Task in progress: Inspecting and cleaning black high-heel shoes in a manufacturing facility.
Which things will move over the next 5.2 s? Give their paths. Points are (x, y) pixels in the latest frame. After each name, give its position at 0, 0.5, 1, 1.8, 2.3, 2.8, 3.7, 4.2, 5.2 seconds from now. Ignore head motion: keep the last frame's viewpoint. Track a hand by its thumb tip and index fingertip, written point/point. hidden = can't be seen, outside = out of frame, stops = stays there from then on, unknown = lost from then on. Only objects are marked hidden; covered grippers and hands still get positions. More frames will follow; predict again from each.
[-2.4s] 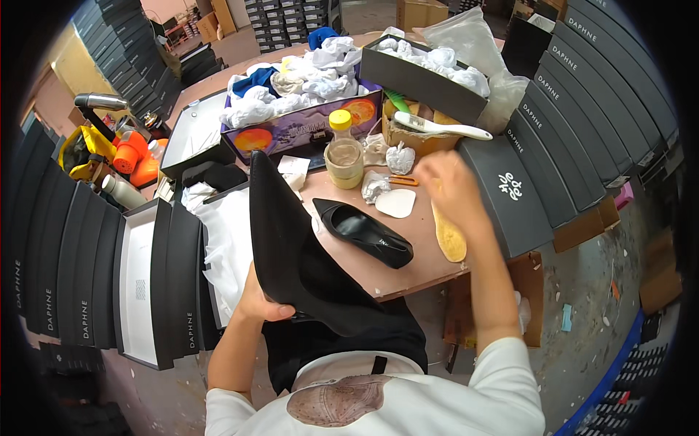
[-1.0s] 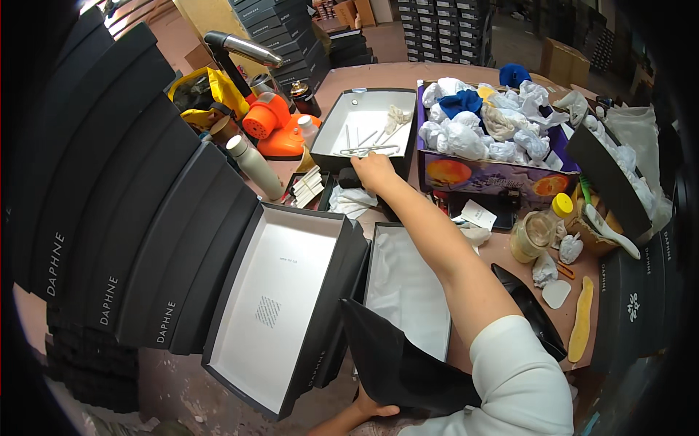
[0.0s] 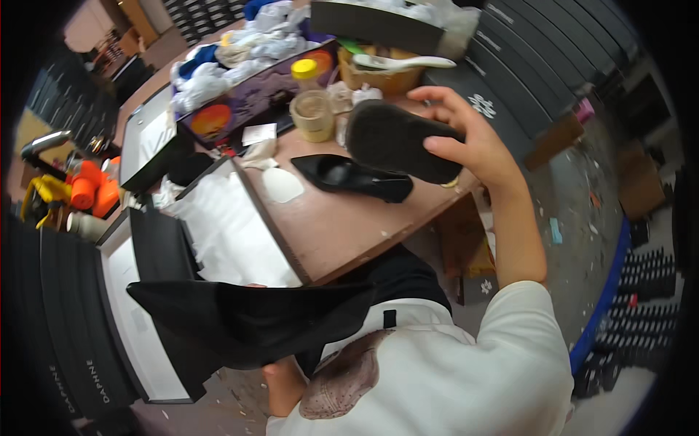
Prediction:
black high-heel shoe: (246, 322) (268, 294) (277, 297) (316, 267) (330, 214) (391, 194) (467, 157) (522, 200) (382, 172)
dark sponge pad: (402, 142) (498, 234) (551, 210) (533, 216) (477, 234) (534, 213) (543, 242) (545, 249) (506, 233)
left hand: (276, 360)/(263, 298) (269, 353)/(258, 278) (270, 363)/(269, 268) (300, 329)/(298, 259) (340, 277)/(321, 203) (399, 236)/(373, 170) (489, 204)/(461, 113) (502, 247)/(523, 153) (389, 232)/(351, 147)
right hand: (425, 144)/(413, 104) (493, 232)/(500, 230) (546, 211)/(539, 210) (485, 235)/(484, 230) (426, 227)/(410, 214) (440, 239)/(422, 203) (472, 250)/(462, 241) (513, 240)/(505, 237) (513, 201)/(500, 202)

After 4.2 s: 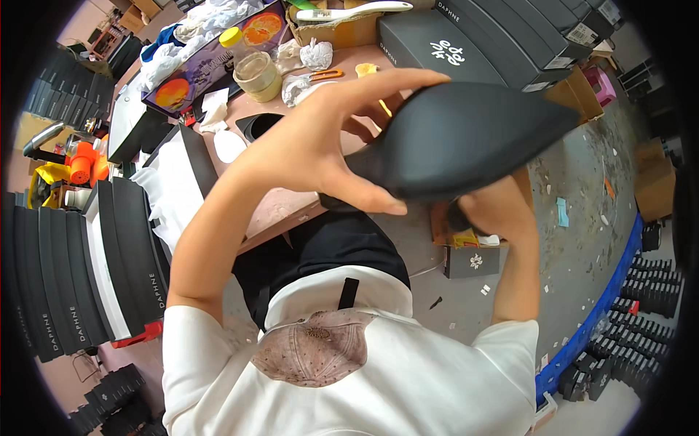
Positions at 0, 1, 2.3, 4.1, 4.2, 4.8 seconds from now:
black high-heel shoe: (448, 147) (255, 126) (183, 220) stops
black high-heel shoe: (258, 126) (258, 126) (298, 131) (305, 198) (300, 197) (464, 178)
dark sponge pad: (459, 218) (435, 166) (344, 157) hidden hidden hidden
left hand: (389, 209)/(428, 77) (233, 186)/(230, 105) (290, 199)/(280, 182) (281, 192)/(289, 175) (282, 191)/(287, 169) (415, 197)/(442, 121)
right hand: (461, 203)/(451, 198) (444, 150)/(429, 151) (322, 140)/(337, 137) (315, 198)/(304, 182) (321, 206)/(308, 192) (438, 211)/(426, 201)

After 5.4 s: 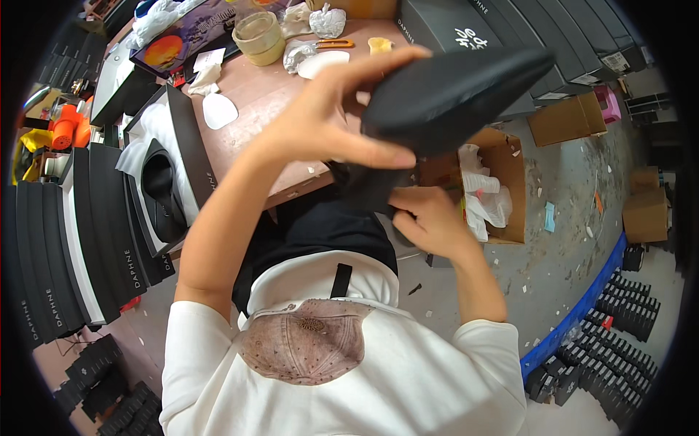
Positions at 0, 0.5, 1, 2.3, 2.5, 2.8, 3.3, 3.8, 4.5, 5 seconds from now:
black high-heel shoe: (162, 191) (162, 191) (162, 191) (144, 192) (111, 201) (197, 139) (231, 131) (221, 131) (231, 142) (231, 142)
black high-heel shoe: (426, 114) (289, 110) (273, 133) (255, 118) (262, 115) (271, 107) (247, 110) stops
dark sponge pad: hidden (531, 217) (450, 236) hidden hidden hidden (298, 56) (194, 41) (104, 124) (109, 130)
left hand: (403, 167)/(421, 61) (278, 145)/(298, 62) (249, 156)/(280, 68) (170, 217)/(154, 238) (155, 266)/(133, 300) (253, 193)/(219, 225) (290, 174)/(262, 190) (284, 187)/(258, 165) (265, 222)/(249, 204) (307, 214)/(270, 167)
right hand: (409, 213)/(393, 189) (560, 222)/(556, 200) (473, 228)/(454, 212) (297, 150)/(312, 147) (304, 149)/(316, 146) (313, 147)/(325, 144) (289, 67)/(284, 45) (186, 50)/(175, 31) (107, 116)/(101, 119) (190, 87)/(188, 82)

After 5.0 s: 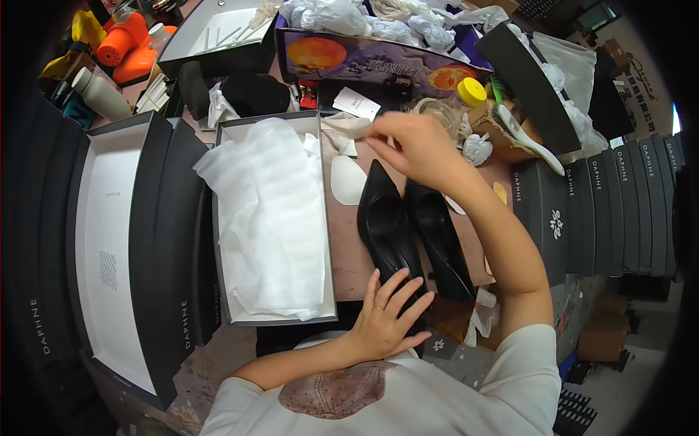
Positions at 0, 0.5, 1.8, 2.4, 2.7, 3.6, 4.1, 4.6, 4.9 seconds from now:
white toe insert: (347, 180) (347, 180) (348, 173) (349, 184) (332, 218) (381, 224) (393, 223) (388, 219) (388, 219)
white toe insert: (467, 200) (467, 200) (467, 200) (467, 200) (467, 200) (467, 200) (478, 219) (423, 213) (420, 211)
left hand: (427, 333)/(431, 297) (428, 313)/(429, 283) (422, 364)/(397, 347) (358, 231)/(355, 214) (329, 250)/(326, 237) (377, 246)/(384, 219) (400, 240)/(395, 219) (438, 321)/(465, 285) (435, 321)/(465, 285)
right hand: (370, 148)/(370, 139) (372, 222)/(385, 217) (349, 163)/(355, 149) (422, 188)/(412, 178) (383, 254)/(383, 243) (491, 239)/(501, 212) (495, 230)/(496, 222) (434, 236)/(442, 225) (434, 224)/(437, 220)

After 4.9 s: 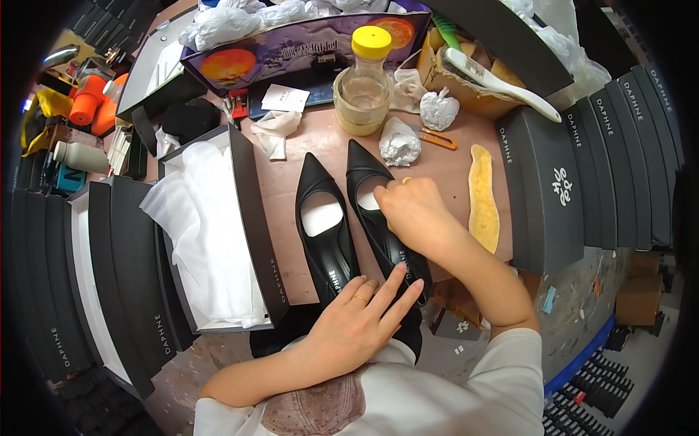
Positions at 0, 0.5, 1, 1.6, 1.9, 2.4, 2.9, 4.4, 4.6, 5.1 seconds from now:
black high-heel shoe: (380, 218) (380, 218) (380, 218) (380, 218) (389, 207) (398, 207) (387, 202) (379, 200) stops
crumpled paper ball: (399, 143) (400, 139) (371, 206) (369, 185) stops
crumpled paper ball: (438, 109) (438, 109) (438, 109) (436, 112) (435, 104) (446, 134) (453, 155) (331, 313) (351, 258) (314, 231)
left hand: (392, 324)/(417, 283) (397, 317)/(421, 281) (400, 307)/(417, 279) (400, 316)/(400, 268) (441, 316)/(453, 273) (451, 317)/(466, 273) (444, 304)/(443, 263) (311, 314)/(324, 264) (341, 330)/(307, 278) (362, 329)/(345, 289)
right hand: (391, 208)/(393, 202) (408, 147)/(403, 131) (384, 202)/(371, 190) (426, 111)/(442, 95) (428, 111)/(435, 85) (457, 125)/(455, 103) (458, 205)/(464, 187) (362, 330)/(336, 313) (371, 279)/(353, 244) (334, 224)/(312, 210)

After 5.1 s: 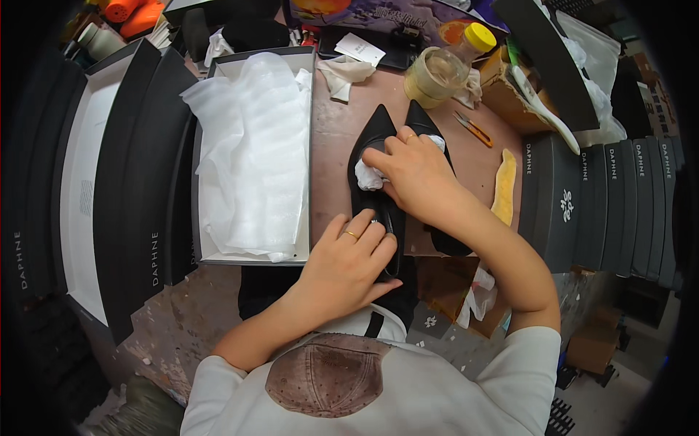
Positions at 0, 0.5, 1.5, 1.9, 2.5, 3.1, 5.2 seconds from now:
crumpled paper ball: (370, 174) (370, 165) (370, 166) (383, 166) stops
white foam wrapping sheet: (251, 155) (251, 155) (251, 155) (259, 139) (394, 113) (584, 146) (597, 74)
white foam wrapping sheet: hidden hidden hidden hidden (276, 192) (253, 129) (258, 16)
left hand: (395, 283)/(394, 236) (394, 284)/(412, 233) (405, 290)/(422, 235) (367, 336)/(382, 332) (267, 196)/(262, 164) (221, 112)/(227, 83) unknown
right hand: (387, 175)/(372, 155) (383, 171)/(377, 159) (364, 167)/(368, 153) (227, 178)/(245, 170) (540, 167)/(538, 136) (649, 206)/(648, 178) (622, 206)/(605, 165)

